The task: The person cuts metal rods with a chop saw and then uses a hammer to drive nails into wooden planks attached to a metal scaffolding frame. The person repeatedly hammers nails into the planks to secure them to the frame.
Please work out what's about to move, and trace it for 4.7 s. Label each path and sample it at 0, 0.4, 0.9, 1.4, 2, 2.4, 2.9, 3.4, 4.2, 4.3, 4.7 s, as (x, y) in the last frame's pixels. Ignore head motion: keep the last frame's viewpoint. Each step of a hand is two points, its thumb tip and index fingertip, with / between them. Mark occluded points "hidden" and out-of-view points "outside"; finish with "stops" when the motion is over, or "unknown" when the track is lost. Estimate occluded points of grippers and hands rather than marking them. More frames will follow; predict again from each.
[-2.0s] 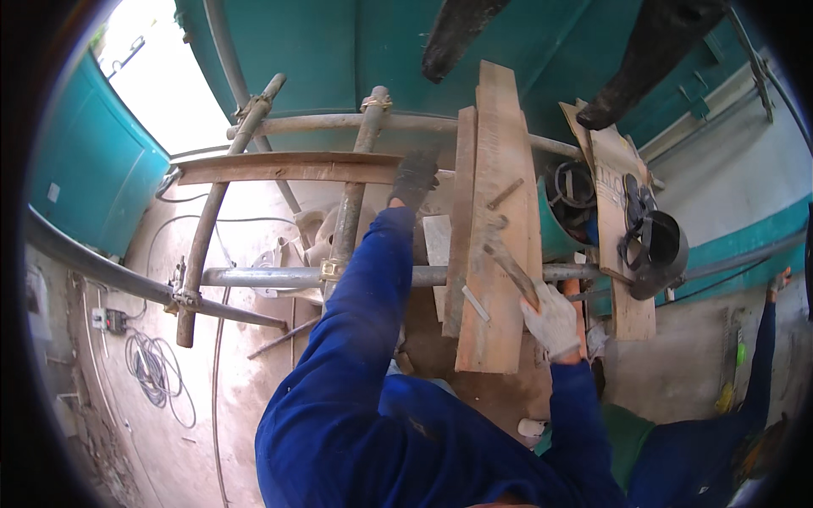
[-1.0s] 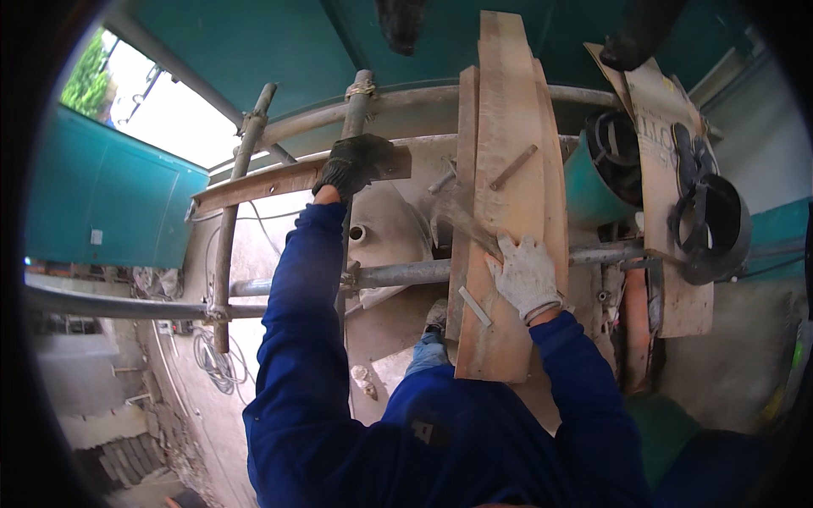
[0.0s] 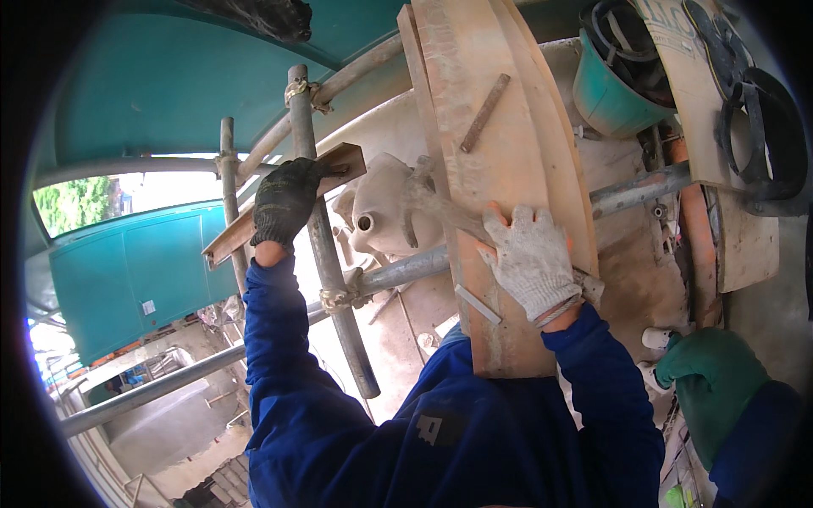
claw hammer: (457, 217) (463, 221) (464, 219) (456, 201) (457, 200) (466, 199) (471, 194) (526, 240) (635, 271) (638, 275) (674, 276)
long narrow wooden plank: (489, 159) (489, 159) (489, 159) (489, 159) (489, 159) (489, 159) (489, 159) (507, 161) (535, 154) (541, 157) (617, 155)
left hand: (315, 172)/(320, 164) (312, 178)/(315, 172) (314, 172)/(319, 167) (462, 422)/(452, 394) (494, 439)/(494, 422) (483, 433)/(487, 412) (452, 384)/(445, 363) (531, 348)/(543, 326) (590, 326)/(588, 314) (590, 329)/(586, 313) (621, 336)/(617, 314)
right hand: (486, 248)/(497, 208) (485, 248)/(495, 210) (486, 245)/(497, 209) (483, 228)/(496, 205) (479, 220)/(493, 195) (482, 218)/(497, 195) (492, 218)/(507, 190) (539, 292)/(552, 258) (619, 301)/(628, 289) (624, 303)/(631, 295) (651, 305)/(657, 296)

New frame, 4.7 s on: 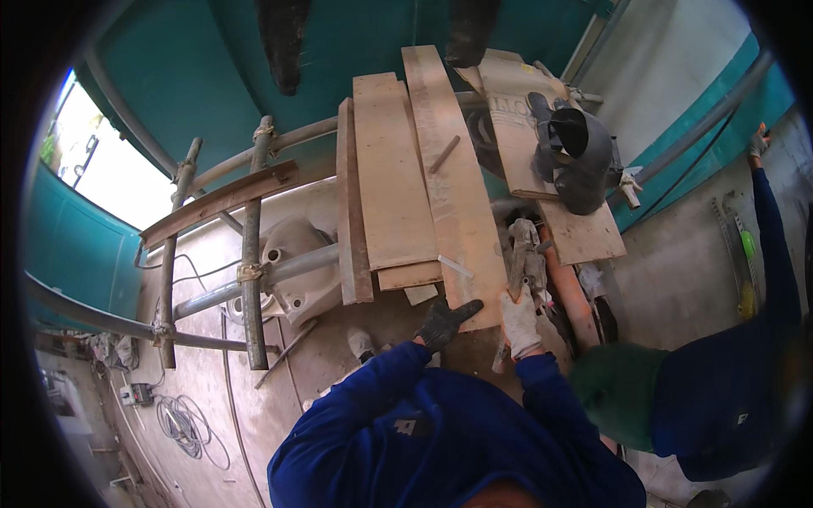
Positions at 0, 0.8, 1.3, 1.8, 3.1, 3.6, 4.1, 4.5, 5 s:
claw hammer: (517, 267) (521, 273) (523, 268) (549, 331) (434, 254) (426, 250) (420, 257) (419, 267) (434, 287)
long narrow wooden plank: (455, 184) (457, 187) (446, 169) stops
left hand: (477, 305)/(473, 299) (477, 318)/(483, 303) (458, 299)/(465, 286) (451, 157)/(449, 158) (294, 169)/(290, 171) (289, 173)/(286, 174) (285, 174)/(281, 174) (291, 168)/(280, 169) (284, 170)/(276, 175)
right hand: (502, 292)/(508, 288) (511, 294)/(516, 291) (513, 293)/(521, 282) (525, 356)/(533, 348) (428, 290)/(427, 286) (419, 285)/(422, 283) (412, 293)/(414, 293) (409, 300)/(411, 299) (420, 317)/(420, 317)

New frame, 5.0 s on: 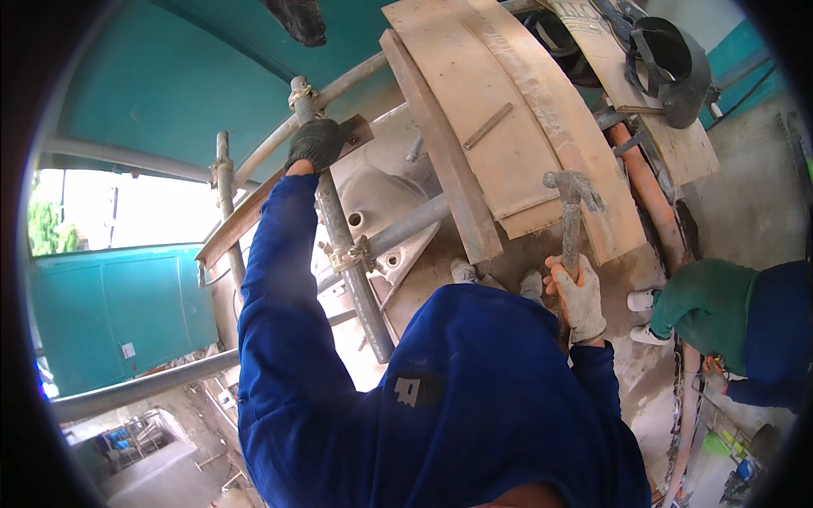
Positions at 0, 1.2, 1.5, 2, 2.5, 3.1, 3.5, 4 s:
claw hammer: (572, 231) (545, 205) (541, 185) (521, 130) (494, 121) stops
left hand: (346, 128)/(335, 137) (354, 122)/(338, 130) (358, 117)/(343, 128) (311, 138)/(304, 144) (304, 131)/(308, 142) (307, 135)/(310, 143) (307, 140)/(308, 147) (308, 143)/(310, 147)
right hand: (559, 265)/(555, 263) (539, 239)/(543, 243) (539, 221)/(549, 215) (529, 157)/(543, 139) (337, 97)/(334, 101) (338, 81)/(339, 101) (327, 95)/(331, 106) (335, 93)/(333, 100)

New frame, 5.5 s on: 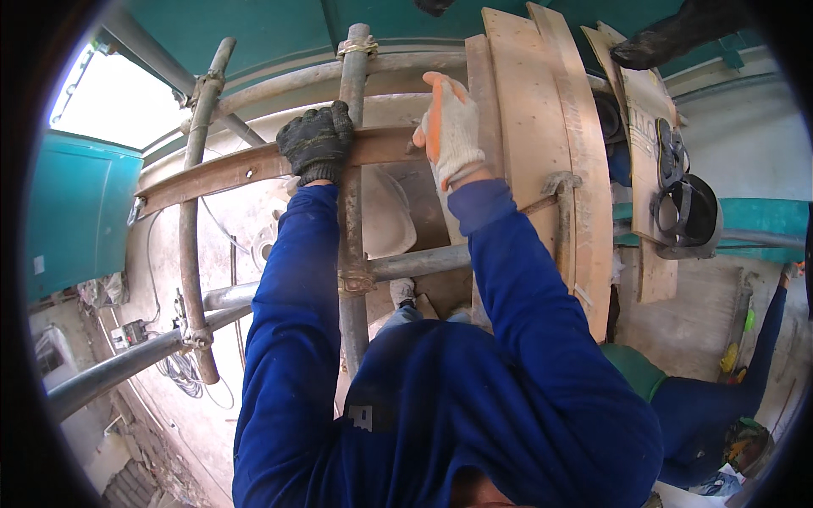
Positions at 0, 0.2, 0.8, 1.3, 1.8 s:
left hand: (340, 109)/(331, 117) (340, 113)/(334, 114) (341, 113)/(337, 114) (341, 109)/(337, 113) (351, 110)/(348, 116)
right hand: (439, 78)/(423, 78) (437, 77)/(419, 77) (435, 81)/(421, 82) (420, 73)/(406, 74) (434, 88)/(422, 72)

